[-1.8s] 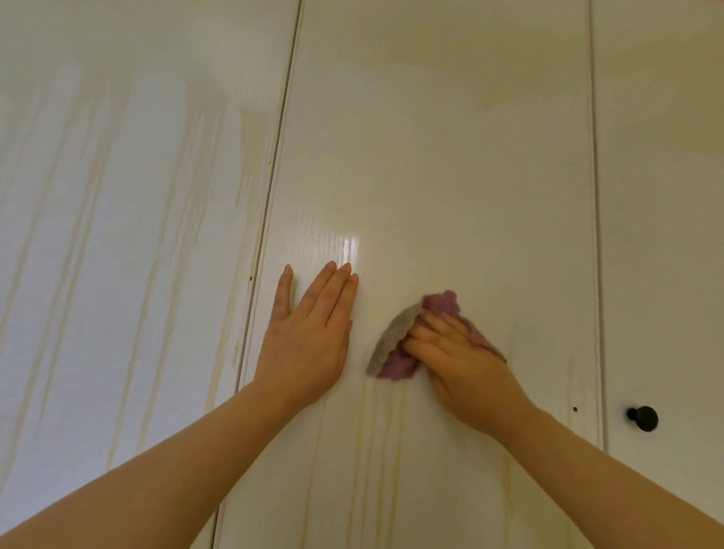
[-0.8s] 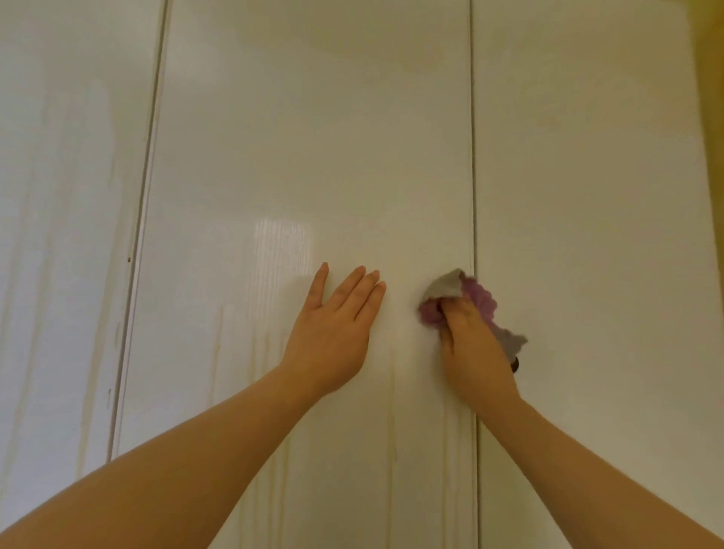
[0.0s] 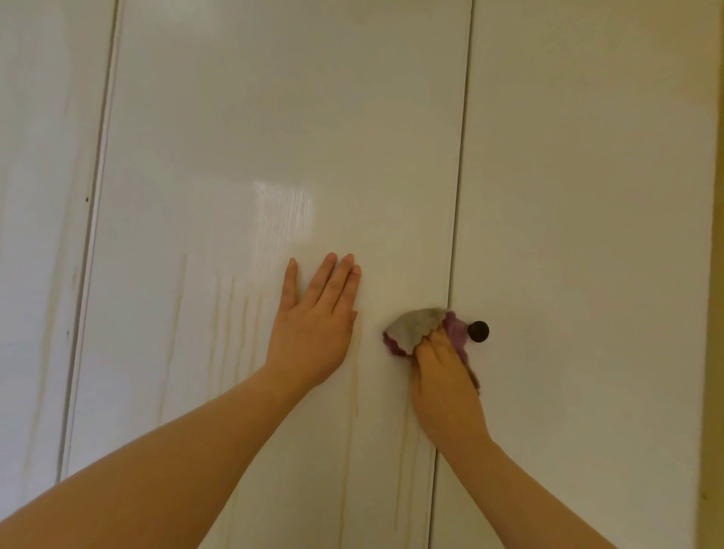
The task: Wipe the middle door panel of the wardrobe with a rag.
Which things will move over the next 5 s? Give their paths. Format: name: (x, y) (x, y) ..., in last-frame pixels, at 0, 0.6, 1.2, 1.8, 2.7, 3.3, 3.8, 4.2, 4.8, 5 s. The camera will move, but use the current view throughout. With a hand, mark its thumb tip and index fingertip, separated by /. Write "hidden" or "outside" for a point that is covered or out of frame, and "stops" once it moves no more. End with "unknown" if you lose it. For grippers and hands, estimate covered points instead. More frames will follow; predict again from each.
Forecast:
purple and gray rag: (430, 338) (434, 330) (386, 331) (422, 311) (297, 316) (244, 258) (196, 285) (244, 263) (222, 308) (208, 301)
left hand: (351, 299)/(345, 267) (349, 307)/(343, 272) (326, 319)/(330, 279) (322, 337)/(333, 296) (183, 293)/(195, 249) (135, 296)/(134, 247) (134, 308)/(136, 258) (137, 306)/(130, 254) (116, 294)/(123, 258) (176, 305)/(188, 292)
right hand: (420, 358)/(411, 326) (423, 356)/(417, 319) (369, 353)/(357, 313) (416, 334)/(403, 304) (284, 337)/(271, 302) (224, 273)/(223, 240) (179, 310)/(174, 290) (226, 282)/(220, 262) (198, 330)/(193, 305) (200, 319)/(191, 267)

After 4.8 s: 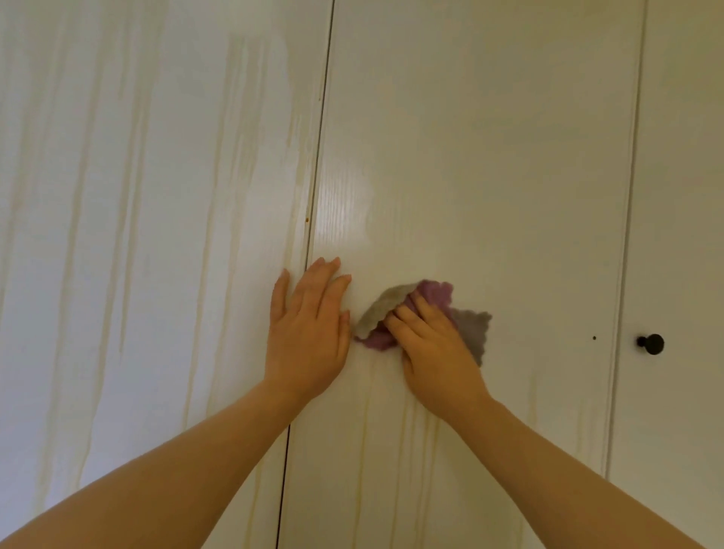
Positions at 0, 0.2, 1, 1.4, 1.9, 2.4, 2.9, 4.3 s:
purple and gray rag: (421, 319) (432, 314) (387, 339) (383, 361) (388, 329) (433, 359) (486, 332) (546, 369)
left hand: (345, 307)/(342, 273) (420, 319)/(425, 307) (417, 376)/(411, 317) (394, 387)/(411, 339) (421, 352)/(418, 307) (451, 386)/(472, 349) (519, 352)/(520, 313) (565, 399)/(580, 364)
right hand: (406, 339)/(385, 314) (411, 329)/(397, 281) (491, 350)/(472, 317) (491, 349)/(473, 317) (524, 354)/(511, 328) (531, 369)/(511, 335) (638, 351)/(633, 327) (644, 359)/(628, 325)

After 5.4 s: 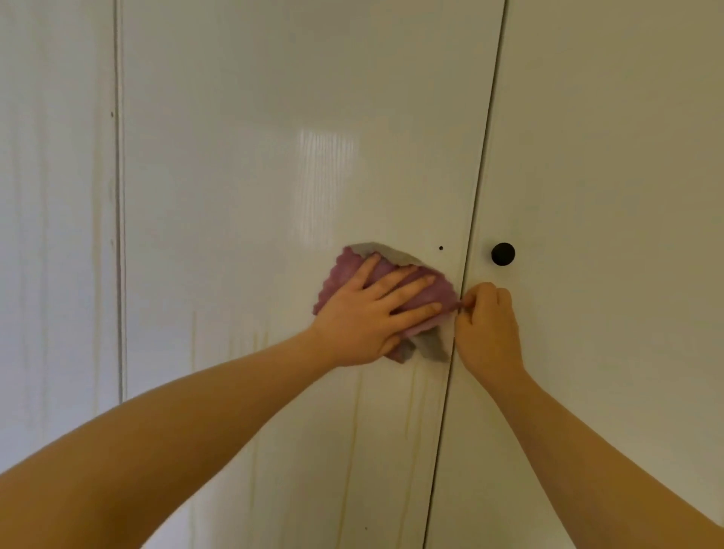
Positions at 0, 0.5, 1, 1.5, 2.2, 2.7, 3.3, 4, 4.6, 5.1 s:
purple and gray rag: (387, 297) (373, 300) (185, 293) (301, 306) (402, 332) (232, 322) (305, 331) (396, 352) (401, 369) (392, 420)
left hand: (402, 324)/(431, 293) (396, 323)/(414, 293) (211, 313)/(233, 277) (321, 326)/(342, 289) (420, 356)/(443, 319) (254, 340)/(278, 305) (322, 353)/(345, 314) (424, 375)/(442, 332) (430, 390)/(441, 343) (413, 446)/(440, 404)
right hand: (465, 308)/(461, 301) (443, 306)/(434, 300) (357, 280)/(353, 274) (373, 286)/(374, 283) (467, 329)/(485, 288) (386, 324)/(405, 276) (410, 344)/(432, 294) (464, 362)/(479, 311) (467, 373)/(471, 328) (466, 417)/(462, 370)

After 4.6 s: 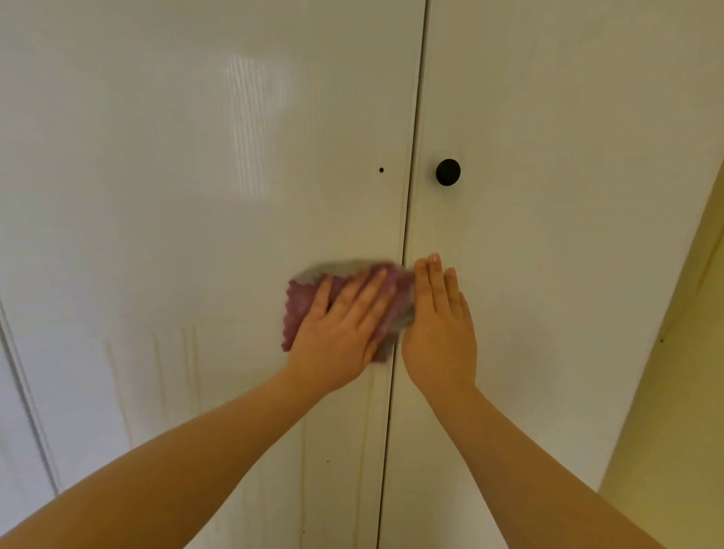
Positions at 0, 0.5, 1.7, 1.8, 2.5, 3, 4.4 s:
purple and gray rag: (348, 308) (345, 360) (326, 365) (322, 383) (276, 334) (274, 349) (93, 367)
left hand: (380, 326)/(388, 277) (367, 381)/(392, 338) (340, 392)/(369, 347) (330, 415)/(368, 369) (310, 351)/(308, 297) (301, 366)/(316, 319) (132, 381)/(144, 329)
right hand: (415, 304)/(419, 257) (417, 347)/(412, 302) (414, 370)/(408, 322) (415, 378)/(407, 334) (365, 372)/(360, 352) (333, 375)/(331, 359) (230, 372)/(227, 360)

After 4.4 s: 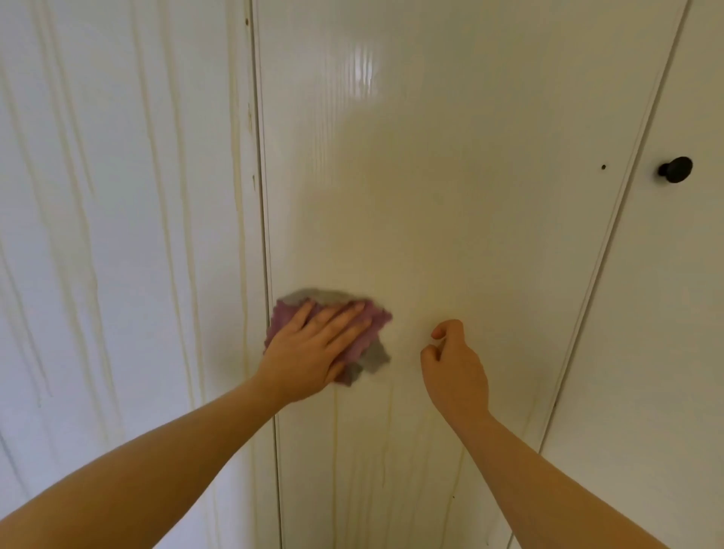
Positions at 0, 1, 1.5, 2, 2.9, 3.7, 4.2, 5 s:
purple and gray rag: (328, 331) (327, 337) (330, 389) (347, 401) (410, 400) (459, 411) (499, 402) (515, 390)
left hand: (352, 346)/(368, 303) (350, 353)/(353, 308) (348, 414)/(363, 366) (363, 426)/(385, 379) (403, 437)/(453, 385) (439, 443)/(491, 409) (488, 428)/(541, 395) (503, 400)/(524, 370)
right hand: (433, 346)/(433, 335) (418, 372)/(411, 363) (416, 388)/(408, 379) (444, 402)/(437, 393) (503, 408)/(496, 395) (568, 434)/(559, 422) (596, 440)/(586, 427) (497, 392)/(501, 379)

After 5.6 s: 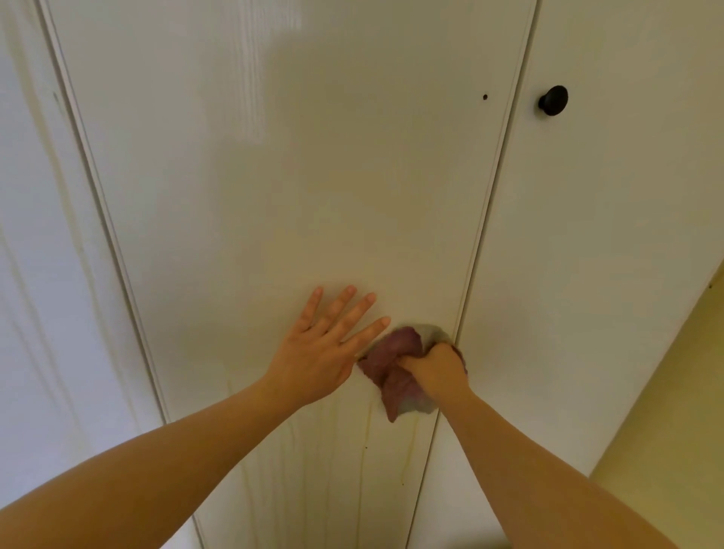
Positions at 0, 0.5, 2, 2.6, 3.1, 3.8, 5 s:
purple and gray rag: (407, 367) (414, 374) (357, 394) (324, 393) (296, 405) (246, 413) (266, 409)
left hand: (351, 341)/(383, 309) (333, 357)/(369, 327) (266, 394)/(298, 355) (219, 418)/(236, 363) (206, 407)/(204, 364) (190, 416)/(174, 351) (248, 423)/(250, 368)
right hand: (398, 352)/(408, 362) (396, 364)/(422, 357) (340, 396)/(359, 372) (306, 400)/(328, 373) (258, 420)/(285, 375) (207, 417)/(229, 381) (272, 393)/(271, 377)

